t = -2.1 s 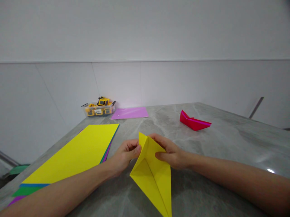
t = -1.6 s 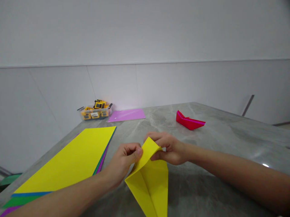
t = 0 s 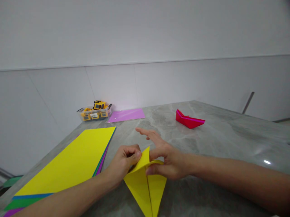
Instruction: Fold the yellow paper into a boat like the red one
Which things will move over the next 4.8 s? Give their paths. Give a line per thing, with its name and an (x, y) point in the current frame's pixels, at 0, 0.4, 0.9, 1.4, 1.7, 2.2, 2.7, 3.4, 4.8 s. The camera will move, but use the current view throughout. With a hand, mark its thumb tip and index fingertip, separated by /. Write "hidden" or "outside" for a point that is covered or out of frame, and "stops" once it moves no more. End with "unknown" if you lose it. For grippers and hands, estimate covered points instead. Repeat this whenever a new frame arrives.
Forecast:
folded yellow paper: (146, 182) (150, 183) (140, 154) (143, 150) (147, 161) (151, 170) (153, 173) (155, 174) (147, 156)
left hand: (145, 152)/(138, 165) (147, 155)/(138, 168) (138, 147)/(142, 146) (140, 151)/(139, 135) (141, 156)/(142, 151) (141, 159)/(144, 161) (139, 158)/(147, 156) (145, 161)/(149, 162) (138, 142)/(134, 134)
right hand: (145, 173)/(143, 170) (149, 184)/(155, 178) (158, 159)/(143, 144) (148, 147)/(146, 152) (144, 149)/(146, 151) (141, 154)/(147, 161) (145, 154)/(151, 159) (149, 151)/(153, 156) (146, 145)/(144, 146)

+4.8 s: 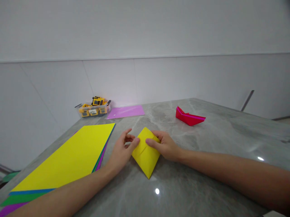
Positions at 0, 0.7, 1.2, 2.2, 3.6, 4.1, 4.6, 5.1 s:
folded yellow paper: (146, 152) (142, 149) (147, 171) (138, 152) (138, 144) (137, 148) (136, 146) (140, 143)
left hand: (137, 138)/(134, 130) (139, 143)/(143, 139) (143, 147)/(146, 154) (132, 135)/(134, 140) (137, 137)/(139, 135) (127, 132)/(134, 143) (139, 158)/(145, 152) (135, 155)/(143, 151)
right hand: (145, 141)/(144, 142) (144, 139)/(143, 141) (143, 156)/(143, 159) (142, 147)/(145, 155) (143, 147)/(148, 157) (142, 158)/(145, 164) (147, 155)/(136, 149) (147, 153)/(136, 153)

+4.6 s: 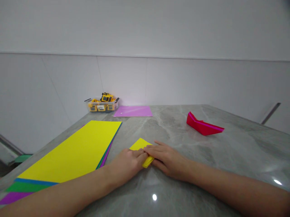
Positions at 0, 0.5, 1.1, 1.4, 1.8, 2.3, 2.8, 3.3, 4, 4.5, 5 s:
folded yellow paper: (142, 149) (147, 147) (152, 139) (150, 142) (152, 138) (153, 134) (147, 142) (152, 135) (152, 148) (151, 145) (150, 147)
left hand: (145, 162)/(151, 157) (141, 159)/(149, 155) (144, 140)/(148, 140) (144, 140)/(147, 141) (147, 142)/(147, 144) (146, 142)/(144, 141) (146, 141)/(143, 140) (148, 142)/(146, 145) (151, 156)/(143, 171) (149, 152)/(152, 160) (148, 148)/(152, 146)
right hand: (153, 161)/(142, 153) (155, 159)/(142, 156) (163, 132)/(156, 132) (159, 135)/(152, 134) (160, 131)/(156, 131) (163, 131)/(157, 130) (154, 139)/(154, 148) (161, 130)/(159, 137) (158, 139)/(155, 146) (157, 141)/(155, 151) (155, 146)/(154, 155)

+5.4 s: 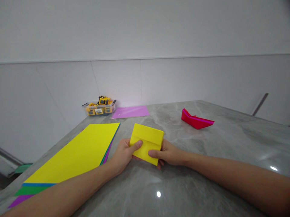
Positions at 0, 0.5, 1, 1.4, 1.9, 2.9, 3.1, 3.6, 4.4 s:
folded yellow paper: (147, 143) (146, 141) (143, 137) (144, 136) (146, 133) (139, 139) (140, 139) (141, 137) (143, 140)
left hand: (143, 142)/(147, 143) (141, 136)/(143, 148) (146, 146)/(145, 153) (147, 145)/(146, 152) (146, 147)/(139, 163) (138, 138)/(135, 130) (138, 138)/(131, 125) (141, 144)/(141, 134) (143, 148)/(134, 141)
right hand: (148, 154)/(146, 153) (149, 157)/(148, 158) (151, 140)/(159, 151) (151, 142)/(161, 155) (153, 139)/(165, 155) (152, 157)/(140, 144) (149, 158)/(139, 146) (151, 152)/(140, 142) (153, 150)/(143, 142)

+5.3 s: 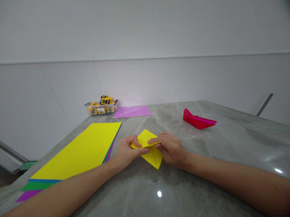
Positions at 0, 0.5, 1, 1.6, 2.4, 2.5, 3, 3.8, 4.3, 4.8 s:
folded yellow paper: (148, 148) (148, 145) (147, 141) (148, 139) (149, 137) (150, 137) (150, 137) (150, 141) (150, 145) (151, 149)
left hand: (149, 150)/(139, 149) (148, 146)/(149, 142) (143, 140)/(145, 138) (142, 137)/(144, 139) (138, 134)/(137, 137) (137, 134)/(136, 139) (144, 139)/(144, 132) (146, 148)/(146, 141) (148, 147)/(149, 142) (146, 146)/(147, 153)
right hand: (157, 144)/(150, 144) (154, 144)/(150, 142) (156, 133)/(152, 135) (156, 130)/(153, 133) (158, 128)/(155, 132) (158, 128)/(155, 132) (158, 128)/(157, 132) (162, 143)/(153, 135) (160, 140)/(152, 140) (158, 138)/(160, 149)

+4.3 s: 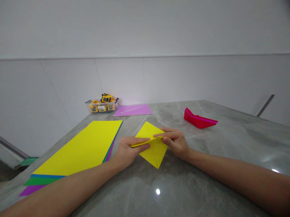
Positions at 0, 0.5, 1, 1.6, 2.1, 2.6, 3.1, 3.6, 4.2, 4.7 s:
folded yellow paper: (151, 143) (153, 147) (153, 153) (152, 149) (152, 153) (152, 153) (152, 155) (151, 151) stops
left hand: (149, 146)/(150, 140) (147, 144)/(148, 152) (154, 153)/(153, 149) (148, 142)/(149, 147) (148, 141)/(148, 150) (146, 140)/(146, 151) (147, 140)/(145, 153) (145, 141)/(144, 152) (147, 146)/(146, 154) (146, 144)/(144, 155)
right hand: (162, 139)/(154, 138) (160, 137)/(161, 148) (155, 150)/(156, 151) (156, 143)/(153, 144) (156, 143)/(156, 149) (159, 141)/(159, 150) (159, 140)/(160, 150) (158, 140)/(158, 150) (160, 139)/(163, 151) (160, 137)/(156, 148)

